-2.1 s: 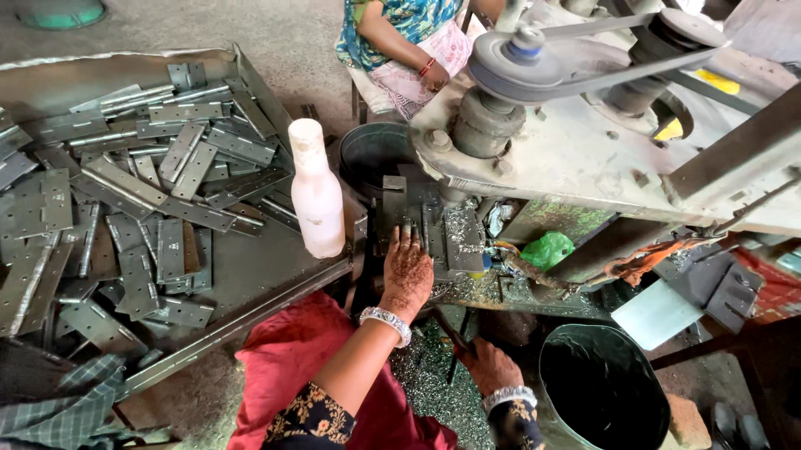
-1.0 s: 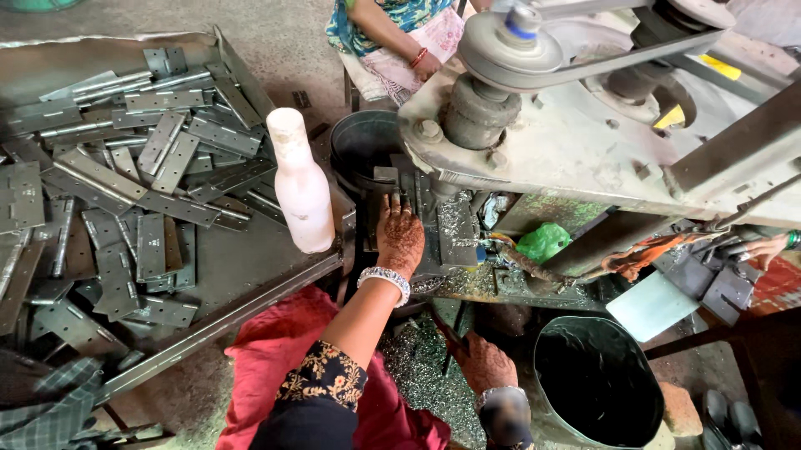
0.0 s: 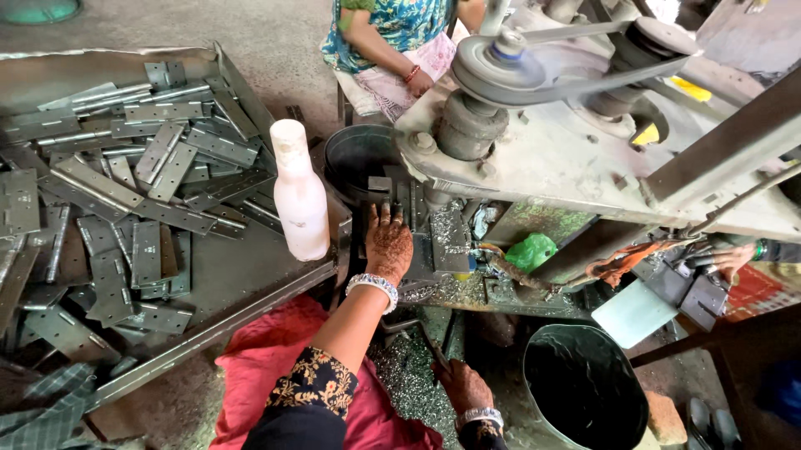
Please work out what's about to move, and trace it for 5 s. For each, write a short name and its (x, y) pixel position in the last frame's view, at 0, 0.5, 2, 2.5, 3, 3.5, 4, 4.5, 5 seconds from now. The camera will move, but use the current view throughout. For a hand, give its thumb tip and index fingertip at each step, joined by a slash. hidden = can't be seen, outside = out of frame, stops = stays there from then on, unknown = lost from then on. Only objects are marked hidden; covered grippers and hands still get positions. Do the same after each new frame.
metal press lever handle: (433, 349) (438, 349) (443, 346) (434, 350) (449, 324) (453, 328) (438, 334) (435, 339) (442, 342)
steel butt hinge: (403, 202) (403, 196) (411, 190) (405, 194) (424, 264) (431, 235) (407, 236) (409, 225) (412, 218)
left hand: (406, 235)/(401, 223) (406, 235)/(401, 220) (411, 224)/(407, 212) (407, 226)/(404, 212) (414, 291)/(412, 270) (437, 259)/(428, 253) (420, 268)/(402, 245) (418, 266)/(405, 245) (419, 256)/(406, 236)
right hand: (434, 362)/(449, 371) (437, 360)/(452, 368) (439, 362)/(454, 373) (436, 362)/(446, 369) (459, 318)/(473, 320) (463, 321)/(474, 319) (442, 343)/(457, 341) (436, 353)/(450, 357) (437, 357)/(454, 360)

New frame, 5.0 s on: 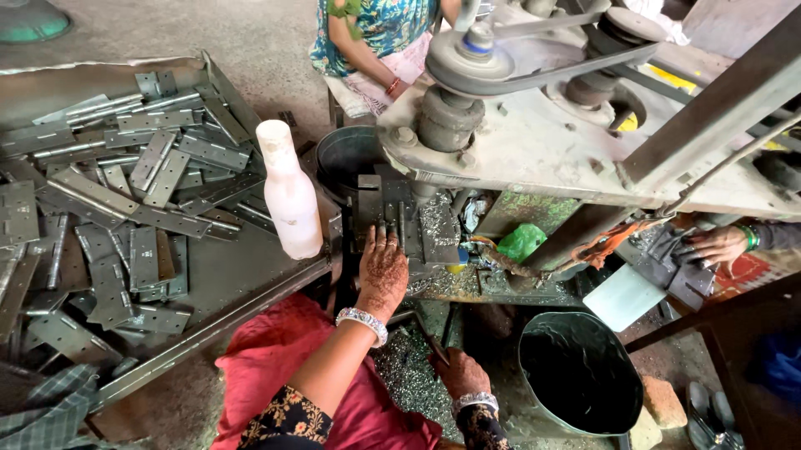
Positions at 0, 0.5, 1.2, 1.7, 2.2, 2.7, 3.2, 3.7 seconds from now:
steel butt hinge: (400, 222) (405, 226) (404, 214) (399, 207) (401, 205) (393, 200) (394, 200) (395, 207)
left hand: (408, 258)/(395, 240) (403, 263)/(394, 245) (397, 250)/(394, 235) (395, 248)/(392, 234) (396, 248)/(395, 236) (396, 233)/(393, 220) (395, 235)/(392, 218) (392, 250)/(393, 230)

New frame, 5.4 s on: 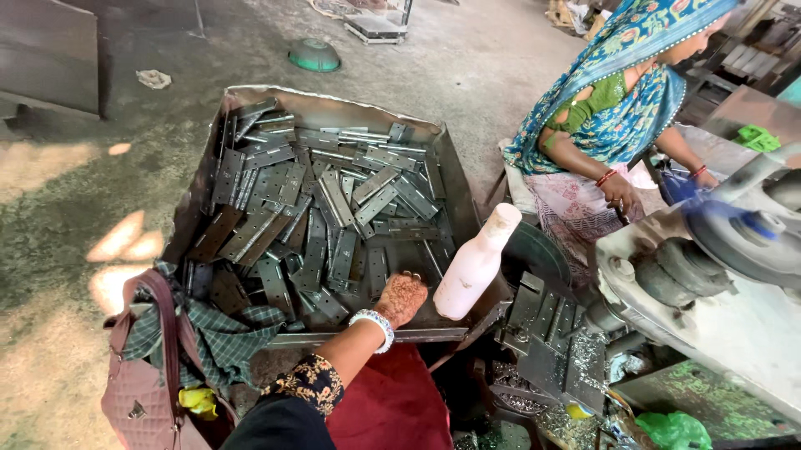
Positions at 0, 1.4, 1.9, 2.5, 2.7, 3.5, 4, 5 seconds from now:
steel butt hinge: hidden (535, 367) (546, 365) (549, 339) (553, 334) (558, 306) (544, 359) (553, 348)
left hand: (412, 294)/(414, 292) (521, 407)/(539, 383) (543, 400)/(535, 374) (539, 383)/(532, 364) (549, 377)/(541, 351) (547, 344)/(542, 335) (542, 397)/(540, 362) (552, 383)/(542, 357)

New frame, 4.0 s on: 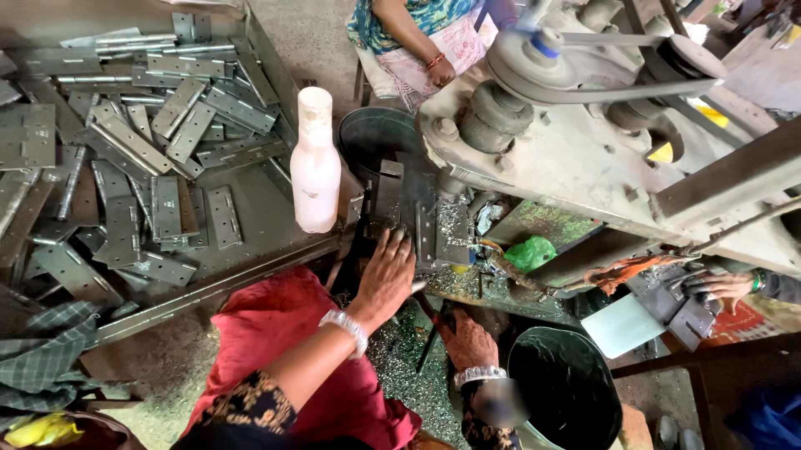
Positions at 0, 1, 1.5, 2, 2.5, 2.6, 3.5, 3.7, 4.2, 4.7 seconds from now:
metal press lever handle: (432, 314) (426, 334) (425, 333) (425, 333) (423, 340) (426, 325) (450, 341) (450, 341) (433, 325) (420, 344)
steel butt hinge: (417, 234) (423, 220) (424, 206) (424, 198) (413, 194) stops
steel butt hinge: (224, 216) (224, 216) (224, 216) (224, 216) (224, 216) (224, 216) (304, 248) (349, 273) (412, 242) (415, 234)
left hand: (422, 268)/(414, 238) (428, 252)/(416, 232) (420, 246)/(414, 230) (418, 227)/(414, 218) (393, 241)/(393, 226) (316, 249)/(314, 237) (298, 264)/(288, 242) (347, 288)/(348, 268) (416, 274)/(409, 266) (419, 268)/(410, 257)
right hand: (439, 326)/(458, 316) (428, 348)/(433, 353) (426, 346)/(437, 358) (427, 348)/(438, 358) (424, 359)/(439, 356) (435, 346)/(452, 334) (322, 297)/(341, 266) (353, 308)/(361, 278) (436, 335)/(451, 332) (419, 356)/(428, 362)

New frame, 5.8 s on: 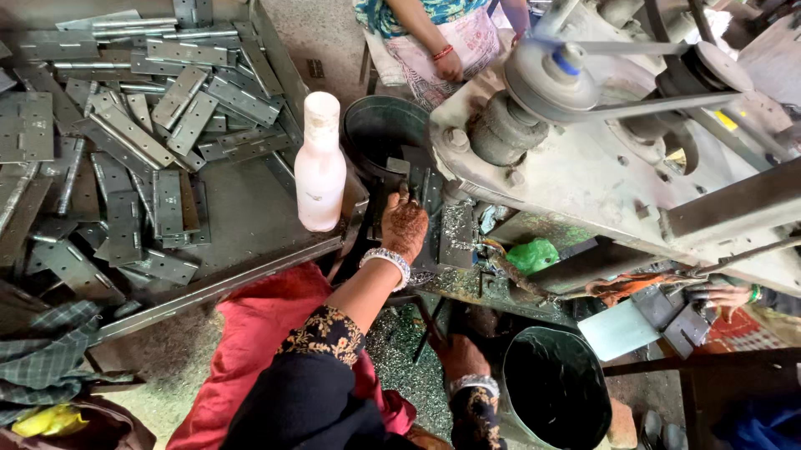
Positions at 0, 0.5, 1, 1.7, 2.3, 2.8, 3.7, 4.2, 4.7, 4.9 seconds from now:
metal press lever handle: (429, 323) (420, 340) (433, 327) (424, 321) (424, 331) (421, 334) (422, 334) (429, 334) (438, 305) (448, 302)
steel butt hinge: (422, 191) (423, 188) (424, 277) (419, 236) (423, 231) (422, 224) (424, 204) (434, 190) (422, 191) (422, 191)
left hand: (417, 223)/(412, 218) (420, 219)/(417, 209) (420, 283)/(427, 273) (416, 267)/(410, 260) (419, 273)/(413, 268) (417, 269)/(412, 264) (418, 242)/(415, 235) (418, 236)/(417, 218) (274, 173)/(281, 155) (276, 183)/(276, 177)
right hand: (428, 348)/(441, 355) (424, 349)/(430, 350) (438, 330)/(453, 323) (426, 342)/(439, 349) (423, 343)/(438, 354) (421, 349)/(433, 357) (422, 352)/(434, 361) (431, 352)/(443, 354) (469, 292)/(477, 292) (472, 289)/(477, 289)

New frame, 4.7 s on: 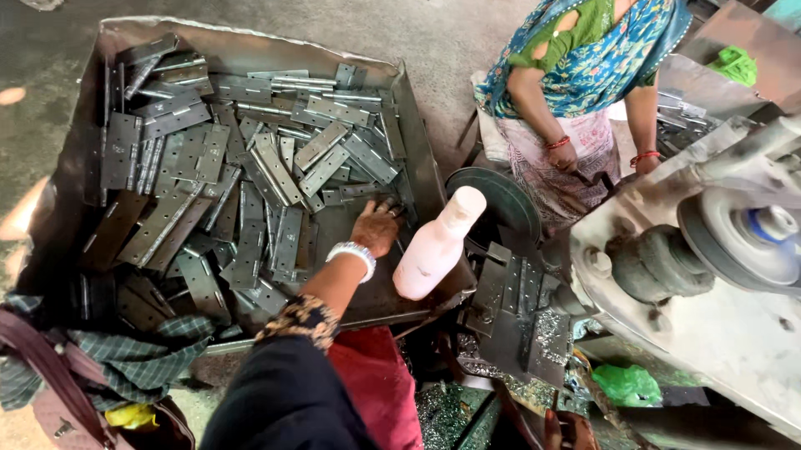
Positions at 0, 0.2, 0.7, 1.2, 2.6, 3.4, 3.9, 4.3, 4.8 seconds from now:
metal press lever handle: (511, 410) (523, 412) (516, 410) (513, 404) (513, 413) (508, 421) (480, 446) (490, 432) (484, 448)
steel butt hinge: (402, 234) (400, 231) (360, 282) stops
steel butt hinge: (363, 193) (363, 193) (375, 201) (360, 238) (355, 241) (515, 343) (517, 334) (518, 330) (519, 324)
steel butt hinge: hidden hidden hidden (374, 232) hidden (354, 259) stops
left hand: (388, 230)/(398, 215) (385, 238)/(386, 232) (371, 204)/(368, 196) (351, 246)/(346, 239) (348, 246)/(338, 224) (517, 387)/(507, 352) (513, 372)/(506, 343) (511, 361)/(502, 341) (513, 362)/(502, 341)
right hand: (549, 408)/(557, 411) (553, 406)/(558, 407) (554, 399)/(561, 404) (539, 407)/(556, 405) (533, 417)/(545, 424) (504, 438)/(513, 427) outside outside outside

